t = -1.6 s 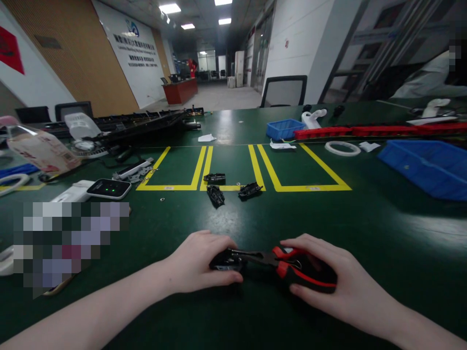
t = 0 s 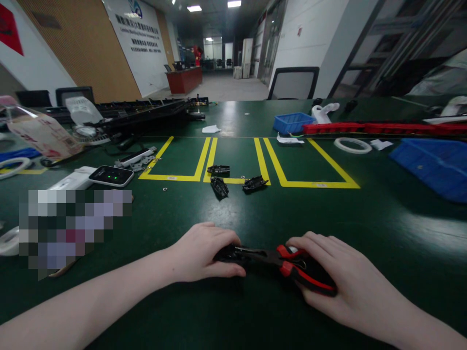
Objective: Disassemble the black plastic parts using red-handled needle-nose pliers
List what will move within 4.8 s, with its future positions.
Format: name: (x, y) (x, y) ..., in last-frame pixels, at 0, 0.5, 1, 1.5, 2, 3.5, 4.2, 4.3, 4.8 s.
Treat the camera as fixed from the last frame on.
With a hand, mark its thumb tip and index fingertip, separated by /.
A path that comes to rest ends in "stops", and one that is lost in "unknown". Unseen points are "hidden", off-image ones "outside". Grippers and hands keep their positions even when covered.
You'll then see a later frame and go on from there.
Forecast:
red-handled needle-nose pliers: (287, 262) (292, 253) (309, 257) (281, 236) (279, 242) stops
left hand: (246, 274)/(237, 253) (247, 273)/(239, 252) (248, 266)/(241, 248) (245, 265)/(238, 246) (247, 269)/(238, 247) (247, 264)/(237, 246) (249, 270)/(235, 247) stops
right hand: (303, 282)/(285, 247) (299, 268)/(293, 238) (304, 249)/(293, 236) (276, 233)/(273, 224) (263, 250)/(272, 229) (264, 245)/(271, 232) (272, 238)/(272, 231) stops

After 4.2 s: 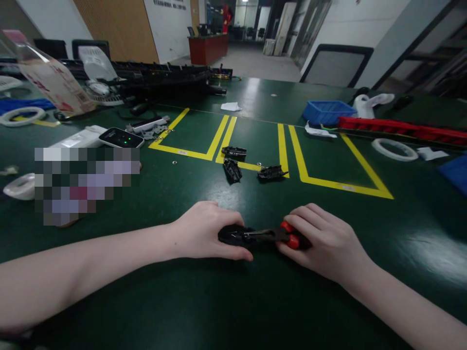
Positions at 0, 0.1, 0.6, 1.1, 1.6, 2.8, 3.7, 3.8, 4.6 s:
left hand: (253, 261)/(241, 234) (253, 260)/(241, 233) (253, 261)/(240, 234) (255, 260)/(241, 236) (251, 261)/(242, 228) (253, 261)/(242, 230) (252, 263)/(237, 238) (252, 263)/(237, 238) (254, 271)/(234, 242)

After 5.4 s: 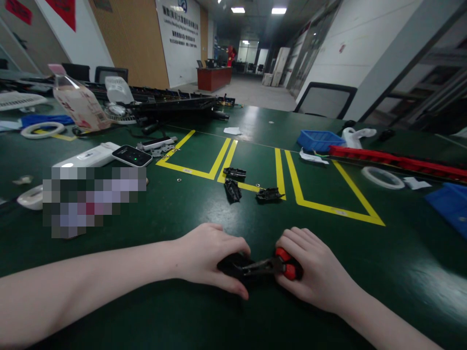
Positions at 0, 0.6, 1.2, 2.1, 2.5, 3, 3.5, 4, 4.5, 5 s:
red-handled needle-nose pliers: (284, 264) (284, 269) (284, 269) (281, 273) (280, 272) (281, 274) (281, 274) (283, 281) (284, 282) (290, 267)
black plastic part: (235, 266) (234, 272) (235, 272) (231, 270) (231, 270) (230, 274) (229, 274) (230, 287) (232, 286) (236, 282)
left hand: (252, 303)/(245, 259) (244, 312)/(251, 270) (243, 319)/(251, 267) (234, 303)/(244, 273) (235, 304)/(244, 272) (233, 308)/(246, 279) (232, 304)/(246, 277) (231, 330)/(245, 279) (233, 332)/(239, 278) (237, 321)/(252, 272)
right hand: (277, 265)/(279, 258) (279, 269)/(280, 263) (278, 270)/(280, 264) (273, 270)/(276, 264) (273, 273)/(278, 267) (274, 274)/(276, 268) (275, 277)/(278, 271) (276, 280)/(277, 273) (274, 278)/(278, 272) (277, 267)/(278, 261)

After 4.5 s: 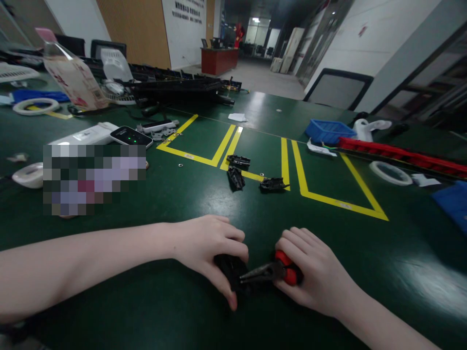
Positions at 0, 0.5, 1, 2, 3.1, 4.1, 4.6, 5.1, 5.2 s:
red-handled needle-nose pliers: (285, 269) (292, 256) (286, 256) (292, 250) (292, 245) (290, 244) (290, 248) (285, 250) (285, 249)
black plastic part: (233, 271) (237, 268) (236, 259) (239, 247) (240, 244) (235, 239) (234, 248) stops
left hand: (232, 314)/(240, 264) (237, 303)/(253, 259) (244, 287)/(257, 250) (245, 266)/(255, 236) (248, 263)/(245, 232) (249, 255)/(236, 232) (251, 268)/(233, 241) (250, 273)/(232, 245) (250, 273)/(232, 245)
right hand: (275, 265)/(279, 260) (279, 255)/(280, 250) (275, 256)/(277, 250) (274, 256)/(278, 240) (278, 253)/(282, 232) (277, 257)/(284, 232) (275, 257)/(282, 236) (271, 255)/(279, 237) (272, 253)/(279, 237)

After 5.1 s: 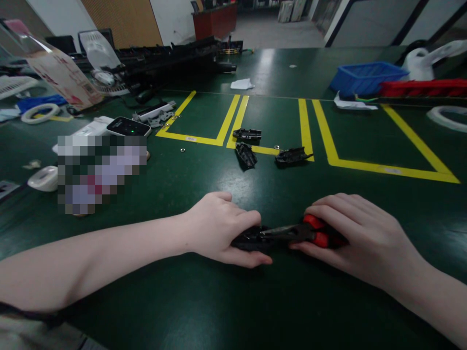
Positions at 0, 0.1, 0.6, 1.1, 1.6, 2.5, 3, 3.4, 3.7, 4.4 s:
red-handled needle-nose pliers: (314, 232) (314, 232) (316, 234) (317, 235) (314, 237) (312, 237) (315, 233) (316, 231) (316, 231) (324, 207)
black plastic part: (250, 238) (251, 238) (250, 238) (247, 243) (249, 244) (250, 246) (252, 236) (254, 233) (253, 236) (259, 243)
left hand: (272, 261)/(249, 231) (272, 261)/(249, 231) (272, 263)/(250, 233) (270, 268)/(249, 239) (272, 271)/(250, 236) (266, 278)/(252, 239) (267, 266)/(259, 229) (274, 261)/(262, 226) (274, 264)/(263, 229) (262, 271)/(281, 224)
right hand: (296, 240)/(305, 218) (297, 237)/(305, 218) (300, 236)/(305, 219) (303, 238)/(305, 219) (302, 235)/(306, 221) (300, 238)/(302, 222) (303, 236)/(306, 223) (300, 235)/(306, 221) (301, 235)/(308, 222) (302, 212)/(313, 201)

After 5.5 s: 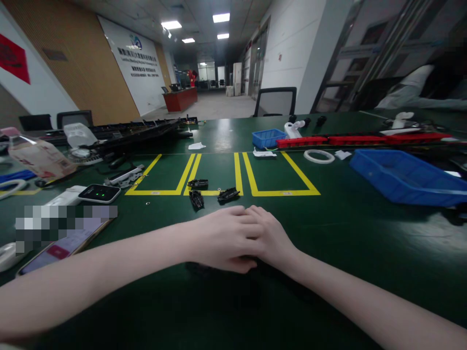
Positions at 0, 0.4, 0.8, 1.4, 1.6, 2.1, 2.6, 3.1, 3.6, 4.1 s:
red-handled needle-nose pliers: (243, 222) (244, 221) (244, 222) (238, 245) (238, 246) (230, 261) stops
black plastic part: (202, 262) (201, 261) (201, 258) (192, 267) (189, 273) (189, 278) (187, 279) (187, 276) stops
left hand: (253, 263)/(256, 259) (190, 261)/(201, 242) (195, 265)/(203, 234) (199, 292)/(208, 238) (194, 299)/(207, 249) (196, 305)/(200, 263) (204, 307)/(195, 269) (202, 302)/(192, 267) (203, 308)/(194, 268) (202, 305)/(198, 266)

